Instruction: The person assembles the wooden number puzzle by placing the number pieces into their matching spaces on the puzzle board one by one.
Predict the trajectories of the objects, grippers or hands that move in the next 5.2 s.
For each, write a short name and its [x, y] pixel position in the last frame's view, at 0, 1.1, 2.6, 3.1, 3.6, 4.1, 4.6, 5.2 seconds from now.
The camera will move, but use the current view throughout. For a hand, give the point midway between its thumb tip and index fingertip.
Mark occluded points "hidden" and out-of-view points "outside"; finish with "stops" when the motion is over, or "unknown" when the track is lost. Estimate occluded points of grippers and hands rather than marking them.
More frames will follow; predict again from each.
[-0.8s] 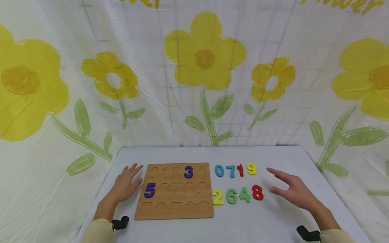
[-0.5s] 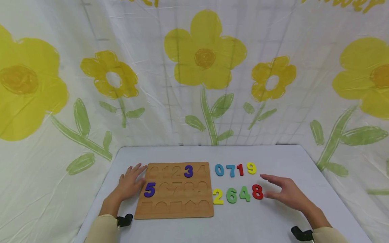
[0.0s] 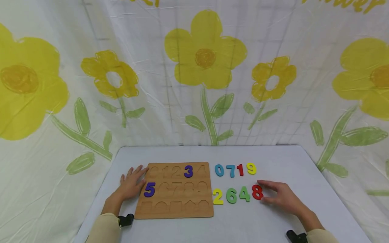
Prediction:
red number 8 piece: [257, 192] [256, 186] [208, 176] [195, 180] [190, 185] [189, 188] stops
right hand: [256, 191] [254, 186] [206, 176] [193, 180] [187, 184] [185, 189] [186, 188] [204, 181]

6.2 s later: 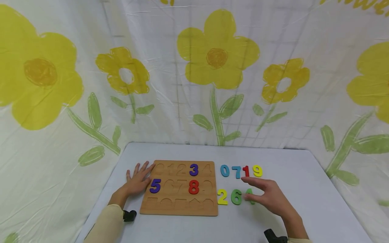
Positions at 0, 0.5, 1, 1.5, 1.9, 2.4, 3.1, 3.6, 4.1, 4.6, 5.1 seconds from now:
green number 4 piece: [250, 194] [250, 194] [250, 194] [250, 194] [249, 196] [250, 196] [243, 175] [227, 166] [214, 163] [208, 167] [207, 169]
right hand: [239, 189] [249, 192] [250, 196] [248, 196] [247, 197] [248, 196] [243, 177] [227, 167] [213, 164] [207, 168] [205, 170]

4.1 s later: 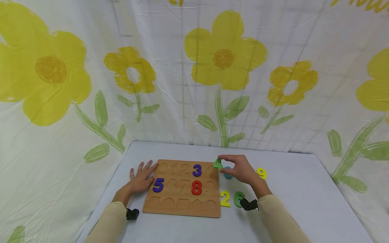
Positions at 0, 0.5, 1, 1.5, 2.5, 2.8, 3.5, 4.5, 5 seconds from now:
green number 4 piece: [218, 164] [211, 168] stops
green number 6 piece: [239, 198] [239, 198] [239, 198] [239, 198] [239, 198] [239, 198] [239, 198] [240, 198] [235, 189]
right hand: [216, 165] [210, 169] [208, 171] [210, 171] [238, 184] [242, 189] [237, 197] [237, 198] [232, 188]

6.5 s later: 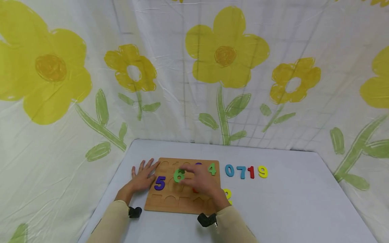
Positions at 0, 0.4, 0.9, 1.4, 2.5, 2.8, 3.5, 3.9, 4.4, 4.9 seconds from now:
green number 6 piece: [179, 175] [174, 180] [172, 184] stops
right hand: [176, 176] [171, 180] [169, 183] [169, 184] [188, 178] [200, 179] [225, 188] [229, 191] [225, 195] [223, 197]

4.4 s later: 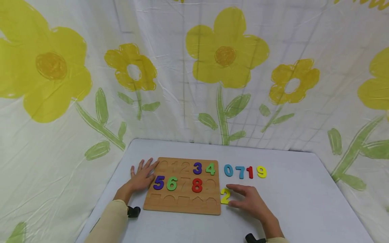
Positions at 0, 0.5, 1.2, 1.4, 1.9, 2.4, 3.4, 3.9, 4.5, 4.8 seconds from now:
yellow number 2 piece: [226, 196] [225, 196] [224, 188] [220, 183] [209, 170] [197, 161] [185, 164] [184, 167] stops
right hand: [224, 195] [222, 196] [222, 188] [217, 183] [206, 170] [195, 161] [182, 163] [181, 167] stops

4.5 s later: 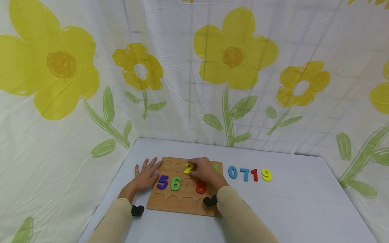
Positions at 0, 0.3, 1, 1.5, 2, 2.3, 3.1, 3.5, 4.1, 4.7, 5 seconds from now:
right hand: [185, 168] [185, 168] [192, 162] [218, 160] [252, 164] [268, 168] [269, 173] [265, 174] [263, 174] [262, 173] [258, 174]

